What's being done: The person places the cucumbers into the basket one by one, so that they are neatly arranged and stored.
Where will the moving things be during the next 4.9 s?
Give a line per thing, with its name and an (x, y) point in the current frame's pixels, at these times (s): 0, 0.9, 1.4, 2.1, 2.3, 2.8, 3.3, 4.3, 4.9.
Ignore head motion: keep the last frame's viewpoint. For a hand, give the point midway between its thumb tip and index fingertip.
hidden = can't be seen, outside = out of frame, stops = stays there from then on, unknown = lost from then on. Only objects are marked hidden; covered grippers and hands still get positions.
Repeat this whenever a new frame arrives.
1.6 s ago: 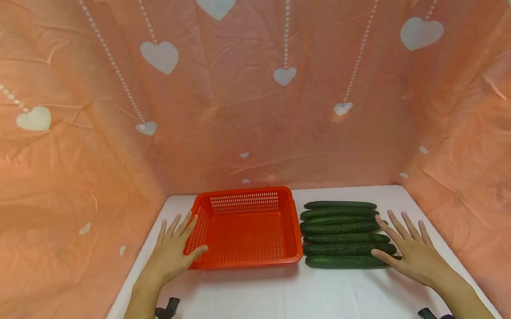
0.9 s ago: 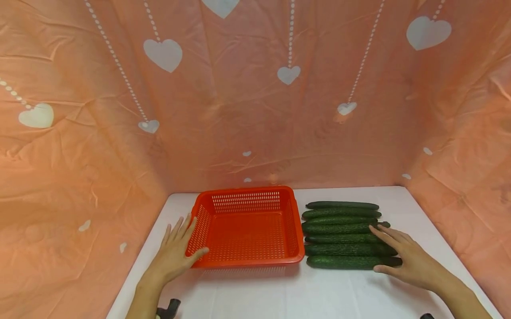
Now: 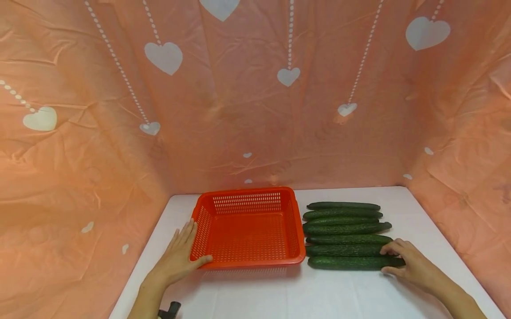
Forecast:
long green cucumber: (356, 262) (358, 261) (359, 257) (362, 230) (359, 222) (320, 223) (282, 229) (248, 245) (252, 257)
right hand: (379, 265) (384, 262) (382, 254) (390, 233) (382, 226) (340, 222) (302, 226) (261, 241) (263, 242)

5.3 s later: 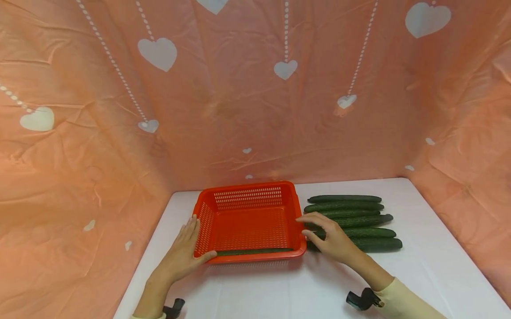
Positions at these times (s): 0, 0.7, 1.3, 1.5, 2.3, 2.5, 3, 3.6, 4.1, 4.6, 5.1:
thick dark green cucumber: (357, 245) (357, 245) (357, 245) (357, 245) (356, 247) (357, 251) (358, 249) (359, 243) (362, 222) (347, 206) (306, 210)
right hand: (296, 228) (346, 229) (372, 241) (376, 244) (381, 251) (381, 253) (379, 250) (382, 241) (390, 224) (373, 210) (328, 210)

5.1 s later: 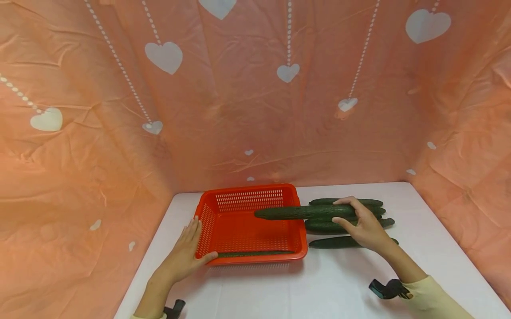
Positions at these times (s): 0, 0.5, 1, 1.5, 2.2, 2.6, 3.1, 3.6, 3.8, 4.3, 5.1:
thick dark green cucumber: (307, 212) (275, 223) (254, 231) (250, 236) (250, 242) stops
right hand: (330, 213) (295, 221) (272, 227) (264, 232) (263, 230) (284, 220) (324, 224) (350, 232) (357, 236) (369, 242) (371, 245)

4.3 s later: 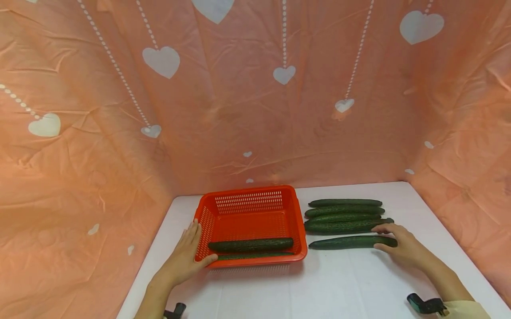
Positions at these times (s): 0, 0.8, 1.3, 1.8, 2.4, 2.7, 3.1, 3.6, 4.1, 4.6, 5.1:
slender green cucumber: (353, 242) (353, 241) (354, 239) (356, 229) (350, 211) (335, 211) (306, 211) (280, 208) (257, 220) (247, 227) (256, 227)
right hand: (370, 241) (372, 244) (371, 240) (376, 230) (370, 214) (354, 210) (325, 209) (296, 208) (271, 217) (260, 223) (266, 217)

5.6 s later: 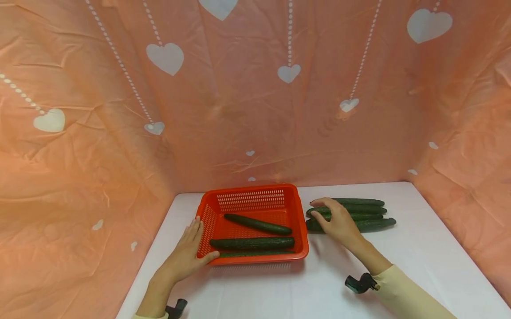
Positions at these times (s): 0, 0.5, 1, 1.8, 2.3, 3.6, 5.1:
long green cucumber: (359, 226) (359, 226) (359, 226) (351, 229) (350, 232) (356, 211) (256, 217)
right hand: (309, 210) (340, 218) (365, 224) (374, 229) (369, 236) (376, 217) (274, 217)

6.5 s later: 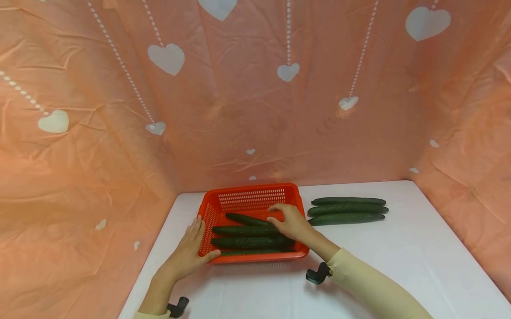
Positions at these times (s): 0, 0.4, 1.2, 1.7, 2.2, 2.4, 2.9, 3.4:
right hand: (264, 216) (282, 207) (332, 213) (352, 217) (358, 217) (360, 219) (361, 222) (360, 215)

